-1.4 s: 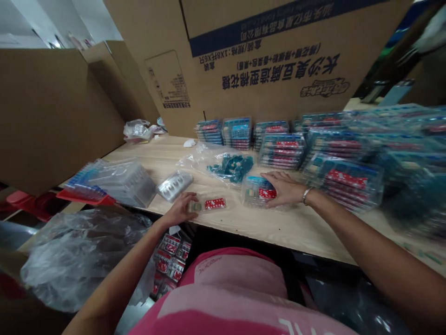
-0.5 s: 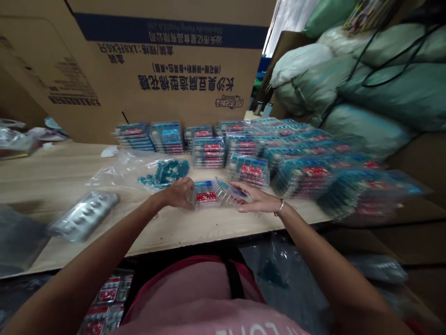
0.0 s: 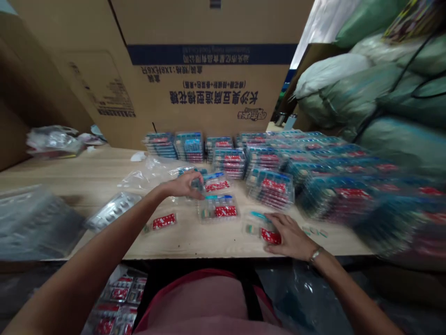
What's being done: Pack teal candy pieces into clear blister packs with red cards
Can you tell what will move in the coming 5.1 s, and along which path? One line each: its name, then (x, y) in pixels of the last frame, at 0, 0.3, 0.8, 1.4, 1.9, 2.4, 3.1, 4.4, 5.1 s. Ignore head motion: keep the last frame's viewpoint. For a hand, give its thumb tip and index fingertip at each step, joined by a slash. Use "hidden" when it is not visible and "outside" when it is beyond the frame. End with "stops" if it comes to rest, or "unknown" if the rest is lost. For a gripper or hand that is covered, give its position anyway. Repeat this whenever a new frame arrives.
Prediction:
clear blister pack with red card and blue pen: (214, 182) (221, 151) (268, 125) (281, 131) (231, 180) (181, 244) (175, 242) (166, 248) (166, 248)
clear blister pack with red card and blue pen: (219, 207) (219, 207) (219, 207) (219, 207) (219, 207) (216, 201) (216, 202) (213, 195) (207, 195)
left hand: (201, 200)/(201, 185) (208, 173)/(209, 161) (218, 172)/(231, 140) (227, 162)/(235, 142) (210, 194)/(216, 162) (165, 271)/(180, 227) (192, 232)/(195, 216) (191, 191)/(203, 193) (189, 191)/(199, 191)
right hand: (265, 245)/(260, 212) (255, 201)/(263, 169) (261, 152)/(259, 141) (262, 152)/(258, 139) (229, 179)/(226, 169) (220, 219)/(213, 191) (219, 216)/(214, 194) (220, 212)/(210, 187) (216, 210)/(207, 186)

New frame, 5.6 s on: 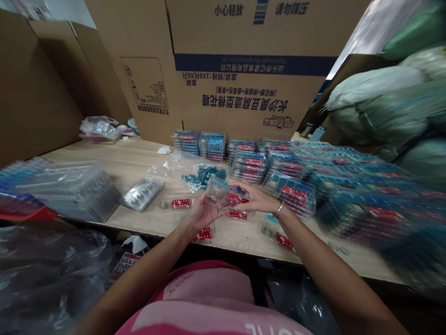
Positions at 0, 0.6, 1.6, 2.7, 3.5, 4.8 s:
clear blister pack with red card and blue pen: (229, 193) (232, 199) (242, 184) (236, 201) (238, 179) (244, 200)
clear blister pack with red card: (227, 198) (230, 205) (217, 202) (194, 194) (191, 178) hidden
left hand: (212, 189)/(222, 189) (213, 197)/(220, 195) (197, 198)/(197, 200) (177, 194)/(176, 194) (171, 182)/(172, 180) unknown
right hand: (234, 209)/(227, 186) (237, 212)/(229, 191) (242, 198)/(238, 179) (240, 216)/(234, 200) (251, 188)/(244, 180) (259, 210)/(257, 199)

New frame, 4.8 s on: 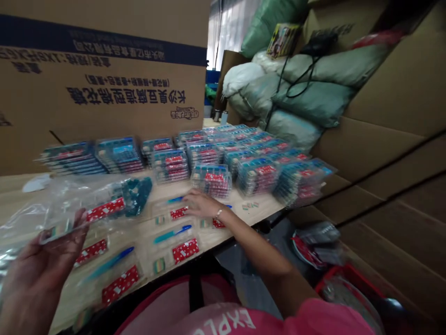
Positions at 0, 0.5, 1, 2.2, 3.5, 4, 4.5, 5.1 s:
clear blister pack with red card and blue pen: (114, 277) (114, 277) (114, 277) (114, 277) (114, 277) (114, 277) (114, 277) (103, 296)
clear blister pack with red card: hidden (105, 208) hidden (137, 205) (120, 204) (49, 224) outside outside
right hand: (190, 213)/(186, 202) (239, 209)/(240, 212) (202, 203)/(206, 203) (152, 195)/(151, 188) (162, 236)/(158, 225) (171, 276)/(160, 272) (169, 275)/(158, 272) (120, 310)/(121, 304)

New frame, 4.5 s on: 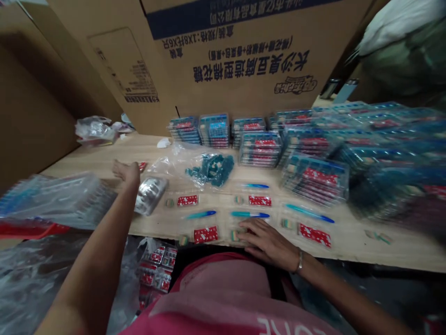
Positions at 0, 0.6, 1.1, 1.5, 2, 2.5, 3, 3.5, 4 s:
clear blister pack with red card and blue pen: (199, 228) (196, 230) (207, 212) (235, 214) (242, 212) (260, 197) (258, 197) (247, 190) (242, 195)
left hand: (148, 159)/(141, 154) (182, 251)/(181, 233) (194, 230)/(186, 203) (224, 230)/(216, 197) (236, 208)/(233, 200) (243, 186)/(239, 181) (243, 187)/(237, 177) (237, 191)/(231, 178) (232, 199)/(226, 185)
right hand: (246, 247)/(237, 238) (208, 248)/(208, 244) (227, 226)/(232, 231) (246, 240)/(240, 236) (234, 221)/(237, 225) (249, 198)/(244, 201) (251, 198)/(252, 204) (243, 202)/(247, 210) (236, 208)/(236, 213)

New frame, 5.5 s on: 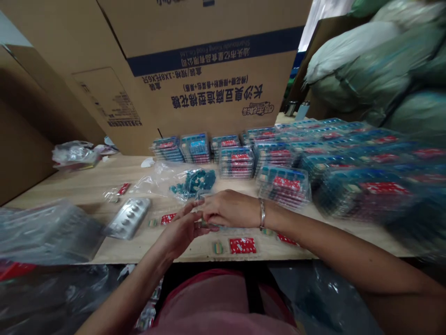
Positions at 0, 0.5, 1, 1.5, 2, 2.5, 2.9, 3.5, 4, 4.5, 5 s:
clear blister pack with red card and blue pen: (208, 218) (171, 245) (175, 246) (169, 244) stops
left hand: (206, 215)/(204, 204) (154, 255)/(151, 242) (170, 256)/(164, 239) (202, 260)/(207, 252) (204, 252)/(209, 248) (216, 243)/(215, 243) (217, 242)/(216, 245) (194, 255)/(193, 240) (188, 252)/(187, 232) (173, 225)/(173, 212) (188, 192)/(192, 190)
right hand: (209, 221)/(211, 228) (218, 248)/(222, 250) (219, 246)/(223, 249) (220, 248)/(221, 250) (219, 249)/(220, 250) (222, 245)/(220, 247) (225, 244)/(221, 245) (217, 247)/(216, 253) (203, 244)/(200, 250) (226, 221)/(221, 225) (231, 202)/(225, 204)

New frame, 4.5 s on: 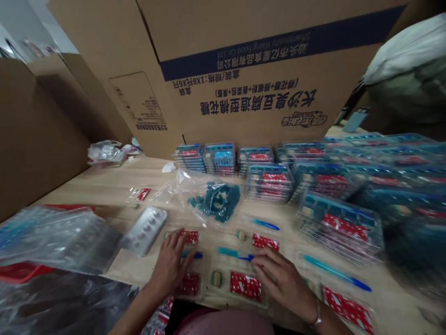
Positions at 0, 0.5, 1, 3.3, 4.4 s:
left hand: (192, 250)/(192, 234) (210, 212)/(215, 209) (191, 258)/(190, 240) unknown
right hand: (258, 266)/(250, 268) (264, 239)/(257, 240) (243, 230)/(240, 233) (254, 249)/(247, 226) (219, 196)/(215, 198)

